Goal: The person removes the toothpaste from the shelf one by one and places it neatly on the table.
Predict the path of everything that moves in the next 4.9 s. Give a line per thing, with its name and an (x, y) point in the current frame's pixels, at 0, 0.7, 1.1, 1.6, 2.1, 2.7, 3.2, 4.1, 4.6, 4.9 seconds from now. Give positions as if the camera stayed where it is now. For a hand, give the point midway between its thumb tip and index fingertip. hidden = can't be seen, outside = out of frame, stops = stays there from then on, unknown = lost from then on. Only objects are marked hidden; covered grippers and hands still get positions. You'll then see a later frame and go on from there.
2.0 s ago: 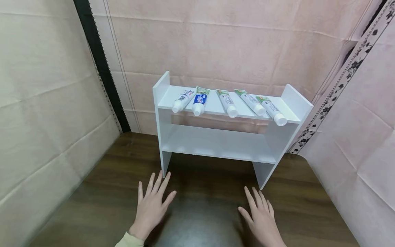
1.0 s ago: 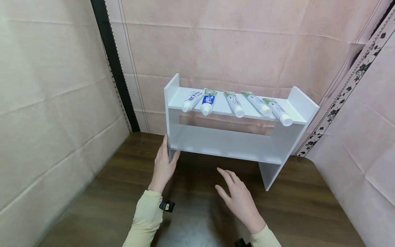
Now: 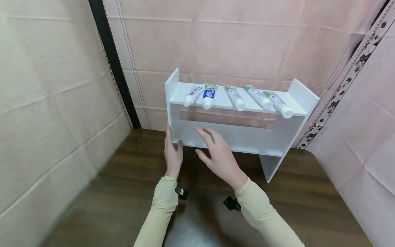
white toothpaste tube with blue lettering: (194, 95) (194, 95) (194, 96) (189, 99) (192, 110) (203, 133) (211, 170) (203, 187) (199, 196) (197, 199)
right hand: (194, 140) (186, 102) (185, 103) (182, 106) (189, 118) (202, 142) (211, 170) (201, 189) (197, 206) (194, 210)

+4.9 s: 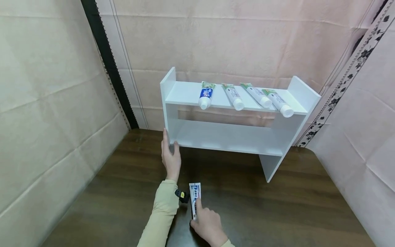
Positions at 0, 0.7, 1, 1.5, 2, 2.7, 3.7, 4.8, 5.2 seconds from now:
blue and green toothpaste tube: (206, 94) (206, 94) (206, 94) (206, 94) (206, 94) (206, 94) (206, 102) (218, 136) (215, 165)
right hand: (193, 212) (192, 210) (194, 195) (204, 152) (206, 115) (199, 102) (204, 107) (219, 146) (218, 169)

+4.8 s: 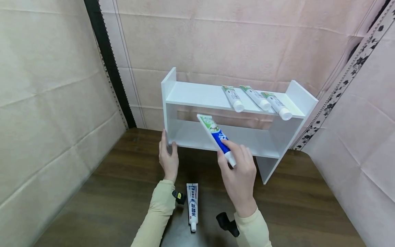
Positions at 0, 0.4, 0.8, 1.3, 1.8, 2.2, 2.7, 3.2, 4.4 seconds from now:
blue and green toothpaste tube: (218, 137) (214, 165) (222, 184) (225, 195) (221, 198) (221, 201) (222, 202) stops
right hand: (219, 147) (217, 170) (223, 185) (222, 196) (218, 204) (217, 211) (216, 212) (219, 194) (231, 100)

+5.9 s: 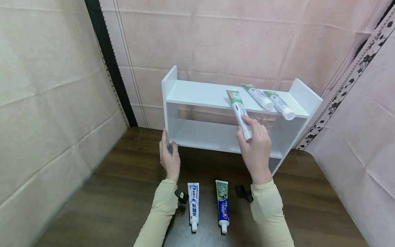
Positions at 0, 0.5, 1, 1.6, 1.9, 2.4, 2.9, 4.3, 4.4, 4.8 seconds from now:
white toothpaste tube with green end: (239, 113) (244, 133) (250, 155) (255, 191) (255, 199) (253, 199) (250, 205) stops
right hand: (240, 122) (247, 145) (253, 165) (258, 193) (256, 197) (254, 202) (247, 212) (256, 116) (257, 104) (258, 95)

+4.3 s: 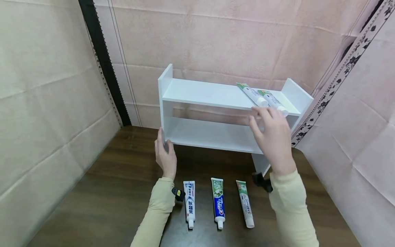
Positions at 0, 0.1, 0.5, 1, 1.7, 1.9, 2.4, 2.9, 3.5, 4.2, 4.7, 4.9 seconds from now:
white toothpaste tube with green end: (252, 95) (252, 95) (249, 93) (247, 98) (247, 110) (251, 117) (263, 152) (264, 180) (264, 196) (260, 201) (263, 205) (263, 205)
right hand: (251, 114) (252, 103) (253, 93) (248, 102) (250, 119) (255, 126) (270, 162) (269, 182) (264, 201) (259, 211) (274, 167) (283, 140)

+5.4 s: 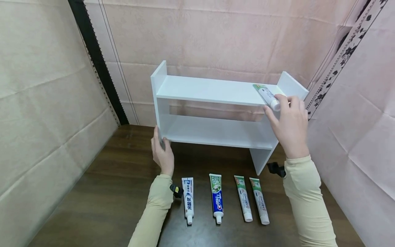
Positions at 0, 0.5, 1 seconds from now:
white toothpaste tube with green end: (268, 97) (268, 98) (273, 107)
right hand: (270, 101) (274, 104) (281, 115)

